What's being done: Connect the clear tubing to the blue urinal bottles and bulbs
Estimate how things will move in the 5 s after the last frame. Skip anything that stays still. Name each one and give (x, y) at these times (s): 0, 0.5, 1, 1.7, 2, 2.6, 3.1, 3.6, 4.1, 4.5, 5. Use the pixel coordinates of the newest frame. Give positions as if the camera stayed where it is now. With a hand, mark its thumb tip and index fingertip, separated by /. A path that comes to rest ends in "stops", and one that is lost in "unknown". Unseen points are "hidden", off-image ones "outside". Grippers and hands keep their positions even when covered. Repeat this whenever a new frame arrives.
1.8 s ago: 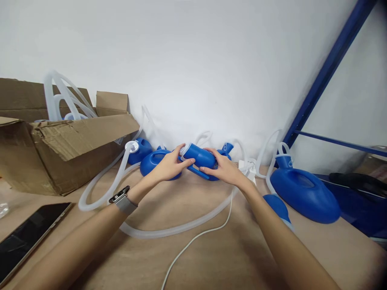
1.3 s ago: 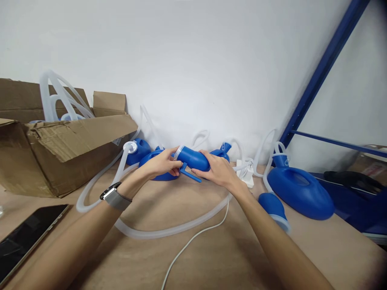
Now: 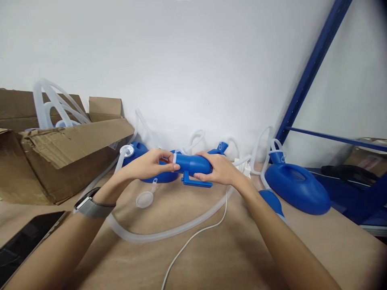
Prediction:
blue bulb with handle: (193, 165) (196, 164) (191, 168) (191, 166) (185, 157) (160, 137) (169, 146) (169, 146) (146, 131) (167, 148) (167, 153)
white plastic ring: (175, 162) (175, 162) (170, 165) (145, 196) (143, 199) stops
clear corrugated tube: hidden hidden hidden hidden hidden (236, 145) (239, 150) (244, 146) (232, 139) (241, 152) (240, 140)
left hand: (181, 167)/(169, 171) (183, 168)/(171, 170) (176, 171)/(161, 172) (157, 193)/(150, 186) (170, 142)/(170, 141) (153, 122)/(150, 135) (163, 131)/(156, 145) (165, 134)/(154, 144) (142, 124)/(131, 125) (170, 146)/(163, 134) (165, 138)/(165, 158)
right hand: (194, 174)/(194, 158) (195, 174)/(195, 158) (192, 179)/(189, 163) (192, 178)/(191, 156) (185, 174)/(189, 146) (205, 149)/(201, 159) (197, 149)/(193, 163) (198, 144)/(200, 158) (211, 125)/(199, 135) (208, 133)/(206, 136) (213, 129)/(211, 138)

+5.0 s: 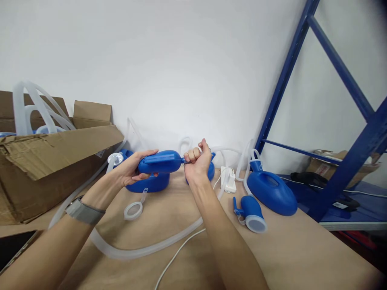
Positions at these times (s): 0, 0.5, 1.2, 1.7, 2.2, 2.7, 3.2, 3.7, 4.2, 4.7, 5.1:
blue bulb with handle: (161, 162) (150, 153) (140, 147) (139, 153) (132, 157) (165, 198) (161, 214) stops
clear corrugated tube: (227, 151) (253, 158) (285, 149) (308, 142) (333, 187) (288, 207) (285, 250) (227, 248) stops
blue urinal bottle: (148, 180) (148, 180) (148, 180) (148, 180) (148, 180) (148, 180) (149, 179) (147, 187) (155, 189) stops
clear cap with stem: hidden hidden (174, 162) (174, 162) (174, 162) (174, 162) (174, 162) (177, 164) (180, 166) (184, 167) (185, 167)
left hand: (161, 149)/(159, 167) (151, 163)/(148, 144) (144, 156)/(136, 133) (149, 162)/(143, 138) (140, 152)/(134, 139) (171, 188)/(165, 184) (161, 170)/(155, 170) (161, 173)/(152, 165) (166, 175)/(157, 172) (168, 175)/(157, 174) (169, 175)/(155, 176)
right hand: (203, 141)/(202, 149) (224, 141)/(229, 148) unknown

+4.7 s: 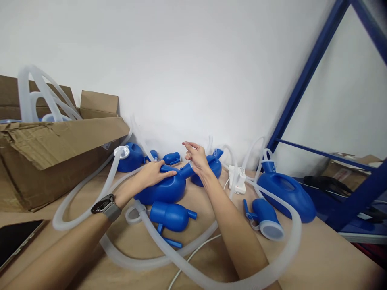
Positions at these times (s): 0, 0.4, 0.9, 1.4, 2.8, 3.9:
white plastic ring: hidden (191, 165) (191, 165) (187, 165) (186, 164) (198, 203)
clear cap with stem: (193, 164) (194, 164) (208, 166) (184, 193) stops
left hand: (175, 172)/(163, 169) (177, 172)/(162, 171) (173, 170)/(158, 168) (172, 166)/(157, 164) (171, 167)/(157, 168) (166, 165)/(161, 160)
right hand: (184, 140)/(182, 144) (193, 136)/(191, 141) (214, 132)/(210, 140) (183, 163)/(182, 161) (181, 158)/(182, 161) (195, 174)/(193, 169)

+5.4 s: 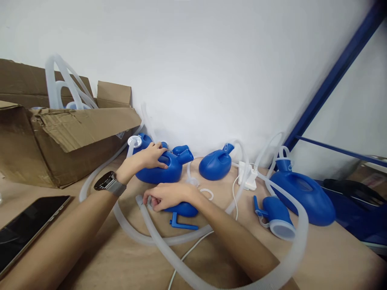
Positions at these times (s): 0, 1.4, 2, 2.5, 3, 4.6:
white plastic ring: hidden (171, 167) (193, 155) (191, 154) (191, 154) (190, 151)
white plastic ring: (206, 194) (206, 194) (206, 194) (206, 194) (206, 194) (209, 186)
blue urinal bottle: (160, 168) (159, 171) (162, 171) (163, 170) (162, 171) (166, 176)
left hand: (169, 165)/(168, 151) (168, 164)/(165, 151) (173, 169)/(166, 152) (175, 171)/(166, 154) (174, 171)/(167, 152) (177, 216)/(184, 191)
right hand: (156, 209)/(145, 205) (169, 166)/(161, 164) (191, 150)/(182, 149) (181, 158)/(182, 150) (186, 153)/(186, 145) (207, 200)/(205, 185)

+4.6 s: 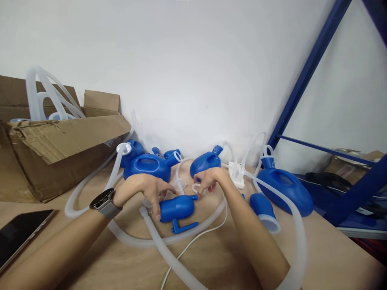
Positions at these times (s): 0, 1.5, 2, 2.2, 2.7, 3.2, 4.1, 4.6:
blue bulb with handle: (177, 208) (178, 151) (175, 149) (173, 148) (171, 146) (165, 151) (172, 155) (171, 157)
white plastic ring: (197, 188) (218, 138) (200, 137) (200, 138) (200, 136) (196, 140) (199, 148) (196, 145)
left hand: (164, 220)/(174, 195) (182, 166)/(174, 135) (179, 164)/(171, 133) (174, 166)/(173, 133) (175, 167)/(173, 128) (171, 169)/(169, 130) (176, 170)/(174, 145) (177, 171)/(177, 139)
right hand: (196, 202)/(195, 187) (214, 128)/(213, 119) (193, 152)/(189, 120) (186, 147)/(186, 123) (180, 152)/(185, 117) (181, 152)/(180, 122) (181, 155)/(178, 134) (189, 145)/(178, 126)

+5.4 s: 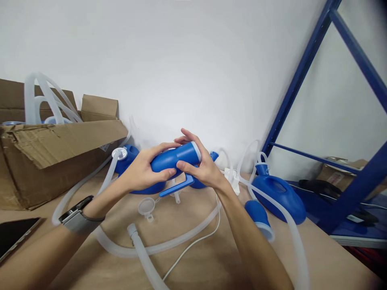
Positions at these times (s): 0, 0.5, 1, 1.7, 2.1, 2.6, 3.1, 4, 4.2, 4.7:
blue bulb with handle: (175, 158) (176, 161) (202, 199) (193, 205) (194, 206) (182, 177) (184, 185) (178, 157) (183, 157) (172, 163)
clear lid with strap: (146, 207) (146, 207) (147, 209) (149, 195) (160, 175) (170, 158) (171, 164) (152, 152) (154, 154) (147, 166)
white plastic ring: (197, 151) (195, 151) (196, 181) (187, 188) (180, 194) (173, 161) (172, 167) (155, 154) (159, 157) (153, 167)
clear cap with stem: (176, 191) (176, 191) (176, 191) (170, 190) stops
left hand: (179, 168)/(177, 143) (177, 165)/(178, 148) (147, 217)/(155, 200) (150, 200)/(150, 191) (167, 181)/(166, 168) (175, 158)/(176, 147) (188, 183)/(183, 154) (176, 159)/(166, 128) (176, 173)/(174, 128) (170, 177)/(171, 146)
right hand: (176, 165)/(180, 131) (178, 163)/(177, 137) (189, 191)/(187, 181) unknown

